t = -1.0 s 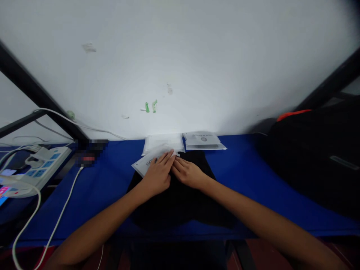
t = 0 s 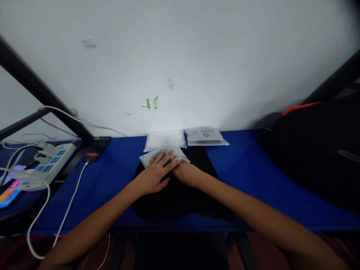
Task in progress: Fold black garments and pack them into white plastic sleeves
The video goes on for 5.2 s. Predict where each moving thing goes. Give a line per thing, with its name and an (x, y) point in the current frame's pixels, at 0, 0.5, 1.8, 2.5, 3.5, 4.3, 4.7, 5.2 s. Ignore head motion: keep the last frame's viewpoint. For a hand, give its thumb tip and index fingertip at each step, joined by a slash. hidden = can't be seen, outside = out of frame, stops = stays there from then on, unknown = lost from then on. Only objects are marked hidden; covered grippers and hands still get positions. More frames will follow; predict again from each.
white plastic sleeve: (163, 155) (167, 156) (185, 148) (206, 131) stops
black garment: hidden hidden (181, 198) (179, 192) (182, 158) (180, 175) (178, 174) (178, 179)
left hand: (167, 177)/(180, 160) (160, 171)/(170, 166) (159, 195)/(156, 171) (151, 206)/(157, 192) (161, 158)/(164, 151) (151, 168)/(152, 158) (148, 164)/(148, 163) (146, 181)/(148, 178)
right hand: (173, 172)/(164, 166) (180, 168)/(172, 164) (200, 151)/(188, 140) (203, 174)/(195, 161) (207, 154)/(201, 150) (220, 186)/(216, 186) (212, 185)/(206, 184) (213, 187)/(208, 186)

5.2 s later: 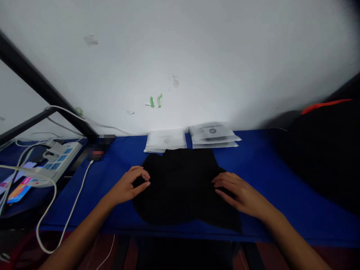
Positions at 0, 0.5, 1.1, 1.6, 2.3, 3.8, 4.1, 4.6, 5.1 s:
white plastic sleeve: (166, 140) (166, 140) (166, 140) (166, 140) (166, 140) (166, 140) (168, 146) (183, 156) (192, 163)
black garment: (181, 182) (179, 183) (178, 174) (183, 178) (182, 172) (187, 175) (185, 174) (189, 175) (191, 173)
left hand: (148, 182)/(150, 179) (144, 179)/(141, 178) (156, 155)/(144, 148) (162, 170)/(162, 156) (156, 161)/(153, 157) (153, 146)/(158, 147) (159, 155)/(166, 142) (176, 183)/(194, 161) (177, 179)/(190, 173)
right hand: (219, 192)/(213, 190) (220, 198)/(212, 184) (216, 203)/(206, 189) (215, 201)/(206, 188) (220, 197)/(211, 181) (206, 181)/(185, 169) (199, 179)/(184, 172) (194, 179)/(183, 162) unknown

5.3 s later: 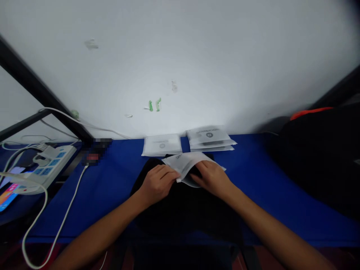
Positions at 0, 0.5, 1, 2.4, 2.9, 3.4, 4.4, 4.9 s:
white plastic sleeve: (188, 164) (196, 168) (187, 166) (183, 164) (175, 165) (179, 164) (204, 133) (213, 131)
left hand: (175, 177)/(181, 177) (177, 182)/(180, 185) (174, 178)/(177, 180) (175, 178)/(178, 183) (174, 175)/(177, 180) (165, 170)/(165, 172) (160, 242)/(170, 194) (149, 216)/(149, 217)
right hand: (190, 175)/(188, 164) (181, 184)/(177, 181) (179, 177)/(177, 178) (185, 180)/(180, 184) (190, 180)/(181, 183) (202, 171)/(198, 165) (216, 146)/(209, 130) (227, 240)/(224, 228)

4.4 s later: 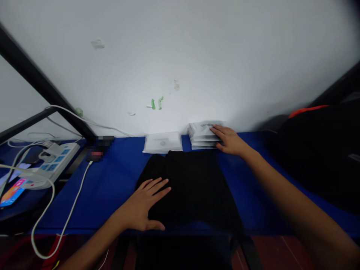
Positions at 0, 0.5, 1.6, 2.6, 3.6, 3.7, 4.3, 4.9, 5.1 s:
white plastic sleeve: (205, 130) (214, 128) stops
black garment: (186, 204) (187, 204) (189, 159) (185, 180) (176, 173) (180, 175) (184, 180) (196, 180) (197, 179)
left hand: (164, 232)/(172, 188) (153, 208)/(153, 209) (172, 158)/(173, 155) (152, 185)/(155, 181) (149, 151)/(137, 145) (161, 157)/(154, 150) (163, 171)/(157, 168) (183, 190)/(186, 178) (184, 184)/(185, 175)
right hand: (217, 143)/(210, 128) (228, 230)/(224, 219) (213, 154)/(206, 151) (217, 185)/(211, 176) (211, 197)/(200, 184) (211, 197)/(200, 184) (212, 197)/(202, 182) (216, 190)/(207, 178) (221, 184)/(207, 177)

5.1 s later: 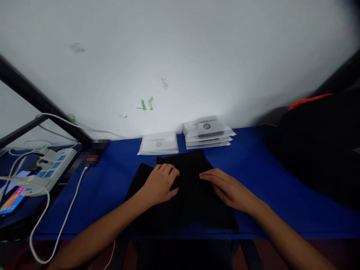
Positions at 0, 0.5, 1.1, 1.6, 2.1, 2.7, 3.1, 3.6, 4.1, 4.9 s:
white plastic sleeve: (159, 143) (159, 143) (161, 145) (173, 162) (176, 168) (177, 162) (167, 169) (170, 180) (200, 124) (208, 123)
black garment: (189, 181) (190, 177) (190, 182) (181, 179) (180, 179) hidden hidden hidden hidden hidden
left hand: (176, 186)/(178, 177) (181, 181)/(183, 173) (150, 157)/(158, 150) (164, 190)/(182, 170) (162, 188)/(175, 174) (159, 182)/(163, 187) (144, 178)/(151, 179) (155, 187)/(162, 186) (164, 211)/(166, 188) (138, 207)/(143, 205)
right hand: (214, 186)/(199, 179) (206, 189)/(192, 178) (213, 191)/(187, 179) (188, 185)/(176, 171) (179, 175)/(172, 171) (162, 186)/(160, 186) (193, 166)/(192, 168) (189, 179)/(176, 172) (217, 133)/(205, 121) (228, 214)/(217, 213)

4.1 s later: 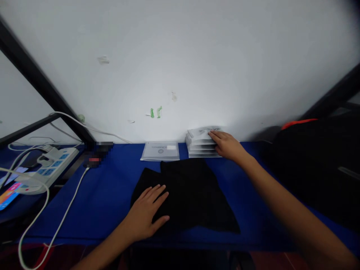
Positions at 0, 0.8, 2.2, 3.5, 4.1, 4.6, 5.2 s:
white plastic sleeve: (204, 135) (212, 134) stops
black garment: (186, 199) (181, 199) (173, 189) (165, 179) (176, 182) (172, 182) (183, 184)
left hand: (166, 218)/(169, 194) (141, 211)/(147, 209) (144, 176)/(143, 173) (133, 162)/(126, 158) (157, 176)/(161, 168) (155, 172)/(151, 172) (177, 193)/(183, 187)
right hand: (219, 144)/(208, 132) (230, 224)/(219, 222) (207, 195)/(204, 196) (202, 209)/(191, 195) (202, 211)/(190, 194) (206, 208)/(196, 192) (204, 202)/(194, 182)

